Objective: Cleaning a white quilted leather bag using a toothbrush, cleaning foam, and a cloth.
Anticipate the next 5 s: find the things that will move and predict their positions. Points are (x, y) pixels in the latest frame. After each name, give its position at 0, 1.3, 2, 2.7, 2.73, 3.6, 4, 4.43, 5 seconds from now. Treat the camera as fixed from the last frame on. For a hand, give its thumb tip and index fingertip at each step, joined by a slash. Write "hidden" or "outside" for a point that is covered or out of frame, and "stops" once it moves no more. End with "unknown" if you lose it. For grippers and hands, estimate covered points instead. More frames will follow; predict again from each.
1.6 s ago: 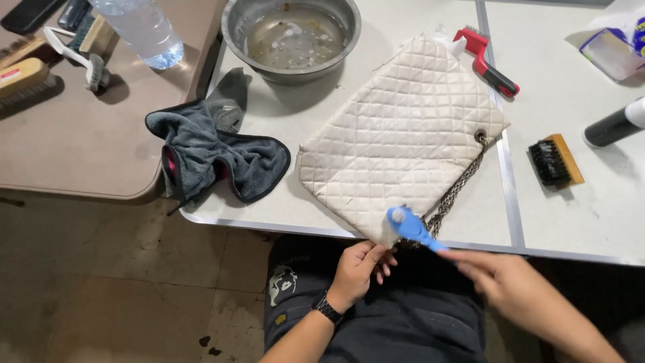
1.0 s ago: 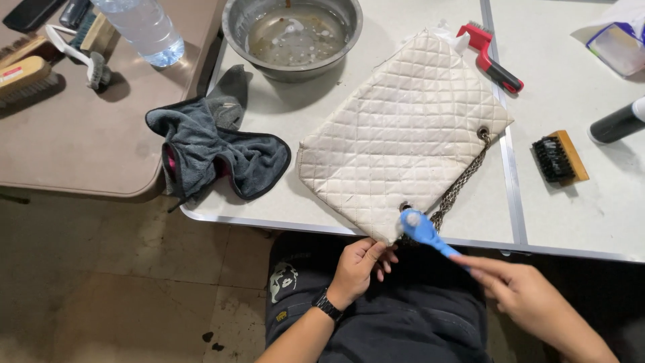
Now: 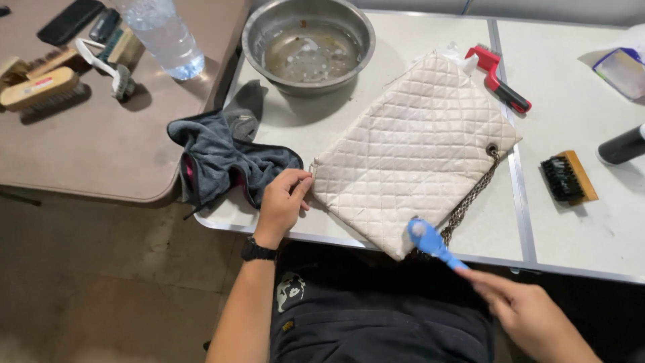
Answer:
blue long-handled brush: (441, 252) (406, 258) (399, 254) (359, 225) (356, 220) (382, 159) (390, 166) (367, 167) (379, 146)
left hand: (308, 179)/(315, 180) (304, 185)/(315, 186) (305, 187)/(316, 185) (305, 188)/(317, 185) (305, 188)/(317, 186) (313, 177)/(321, 181) (319, 167)/(320, 183) (321, 166)/(322, 176) (316, 167)/(308, 182)
right hand: (481, 292)/(460, 271) (445, 295)/(425, 278) (435, 285)/(416, 271) (387, 246)/(370, 239) (385, 242)/(369, 234) (416, 185)/(401, 167) (420, 191)/(409, 177) (398, 185)/(382, 167) (417, 165)/(400, 142)

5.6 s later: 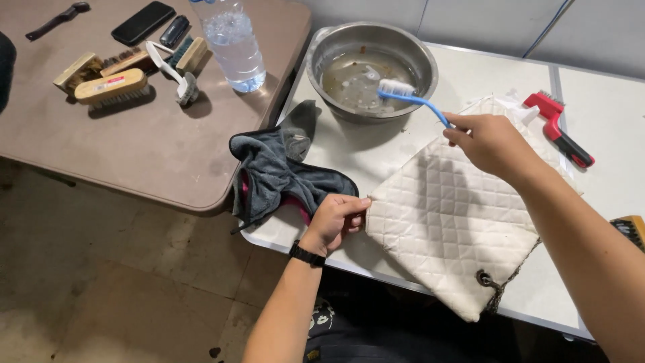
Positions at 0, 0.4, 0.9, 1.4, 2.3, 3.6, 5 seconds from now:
white quilted leather bag: (466, 207) (473, 204) (477, 203) (472, 204) (469, 203) (479, 201) (472, 211)
blue long-handled brush: (424, 102) (538, 206) (493, 259) (536, 276) (587, 266) (613, 296) (613, 296)
black foam bottle with white pump: outside outside outside outside outside (438, 231) outside
right hand: (451, 131)/(436, 121) (562, 247)/(563, 218) (538, 298)/(517, 261) (572, 320)/(561, 281) (619, 318)/(612, 290) (427, 245)/(413, 216) outside

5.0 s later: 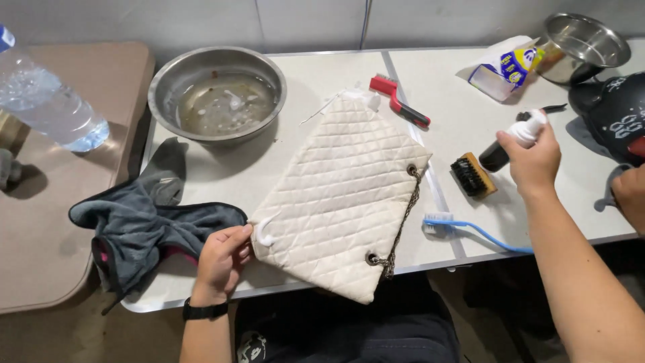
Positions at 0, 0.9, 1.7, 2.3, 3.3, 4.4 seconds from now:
white quilted leather bag: (343, 197) (346, 194) (338, 193) stops
blue long-handled brush: (470, 225) (468, 224) (306, 214) (306, 201) (299, 225) (319, 214)
black foam bottle with white pump: (512, 141) (524, 166) hidden hidden hidden hidden
left hand: (248, 227)/(238, 250) (250, 224)/(252, 236) (251, 225)/(247, 244) (250, 224)/(237, 247) (252, 227)/(251, 244) (251, 224)/(245, 244)
right hand: (501, 133)/(536, 112) (494, 247)/(497, 238) (347, 219)/(322, 198) (351, 201)/(322, 185) (341, 224)/(313, 209) (366, 220)/(338, 197)

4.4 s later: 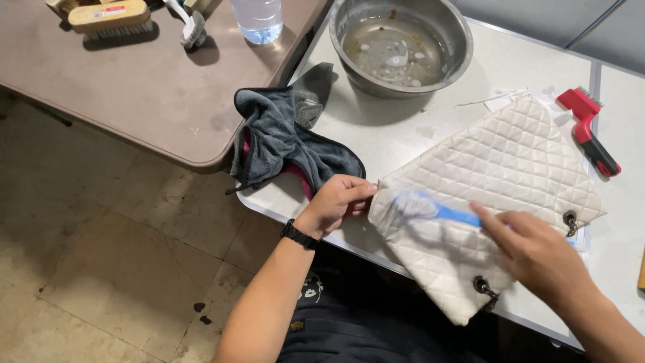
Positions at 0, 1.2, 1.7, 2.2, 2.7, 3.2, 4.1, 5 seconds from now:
white quilted leather bag: (486, 200) (491, 201) (495, 201) (502, 199) (502, 199) (502, 199) (502, 199) (497, 215)
blue long-handled brush: (450, 214) (481, 203) (460, 197) (443, 195) (420, 203) (419, 197) (419, 209) (527, 280)
grey and pink cloth: (290, 141) (290, 141) (290, 141) (290, 141) (287, 147) (288, 147) (289, 150) (309, 161)
left hand: (376, 187)/(363, 203) (375, 186)/(363, 202) (370, 191)/(361, 214) (311, 159)/(328, 140) (316, 170)/(327, 158) (317, 171)/(327, 160) (321, 173)/(328, 160) (394, 222)/(401, 211)
right hand: (489, 244)/(475, 206) (514, 247)/(503, 208) (481, 243)/(471, 219) (470, 228)/(462, 208) (465, 240)/(446, 210) (465, 238)/(445, 204) (444, 241)/(445, 208) (519, 307)/(508, 304)

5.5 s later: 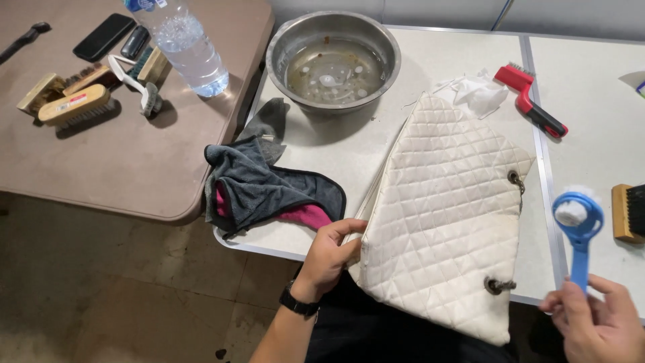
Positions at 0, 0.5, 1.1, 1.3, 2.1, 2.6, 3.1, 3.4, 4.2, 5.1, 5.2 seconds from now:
white quilted leather bag: (445, 217) (443, 218) (444, 223) (447, 225) (435, 223) (429, 216) (424, 212) (424, 212) (414, 212) (414, 211) (420, 207)
blue long-handled brush: (579, 257) (444, 264) (420, 318) (424, 304) (429, 251) (432, 241) (433, 265) (452, 269) (480, 279) (522, 247) (485, 291)
left hand: (365, 239)/(373, 226) (362, 238)/(373, 235) (363, 243)/(376, 238) (365, 248)/(380, 241) (351, 247)/(357, 229) (334, 213)/(350, 226) (311, 204)/(322, 193) (296, 265)/(305, 261) (398, 353)/(418, 327) (378, 343)/(387, 297) (379, 338)/(389, 290)
right hand: (567, 279)/(570, 278) (510, 281)/(466, 256) (489, 341)/(438, 303) (495, 312)/(438, 289) (477, 280)/(447, 245) (467, 272)/(444, 236) (478, 293)/(446, 261) (506, 297)/(477, 260) (521, 317)/(499, 281) (551, 286)/(522, 270) (530, 311)/(496, 295)

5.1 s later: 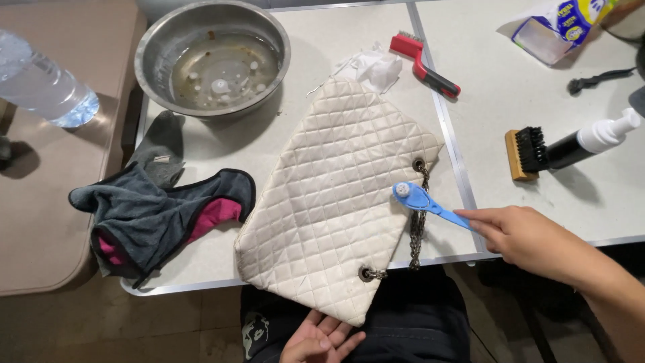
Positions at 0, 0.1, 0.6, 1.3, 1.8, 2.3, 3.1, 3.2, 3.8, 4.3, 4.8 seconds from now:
white quilted leather bag: (338, 200) (339, 196) (349, 174) (353, 172) (351, 171) (353, 172) (355, 172) (356, 173) (353, 173) (354, 169) (359, 172)
blue long-handled brush: (439, 211) (416, 262) (411, 232) (432, 220) (424, 233) (404, 240) (397, 281) (402, 273) (394, 256) (330, 260) (333, 262)
left hand: (327, 343)/(332, 292) (323, 341)/(329, 287) (324, 318)/(325, 261) (330, 314)/(335, 263) (330, 313)/(335, 263) (330, 313)/(336, 265) (316, 298)/(338, 265) (307, 289)/(338, 266) (291, 284)/(341, 262) (279, 284)/(332, 255) (279, 284)/(337, 257)
right hand: (468, 242)/(444, 232) (455, 270)/(427, 262) (448, 244)/(420, 236) (463, 266)/(448, 226) (454, 272)/(437, 238) (445, 277)/(417, 243) (442, 311)/(414, 285) (445, 308)/(419, 279) (449, 293)/(415, 259) (362, 273)/(341, 259) (365, 272)/(348, 261)

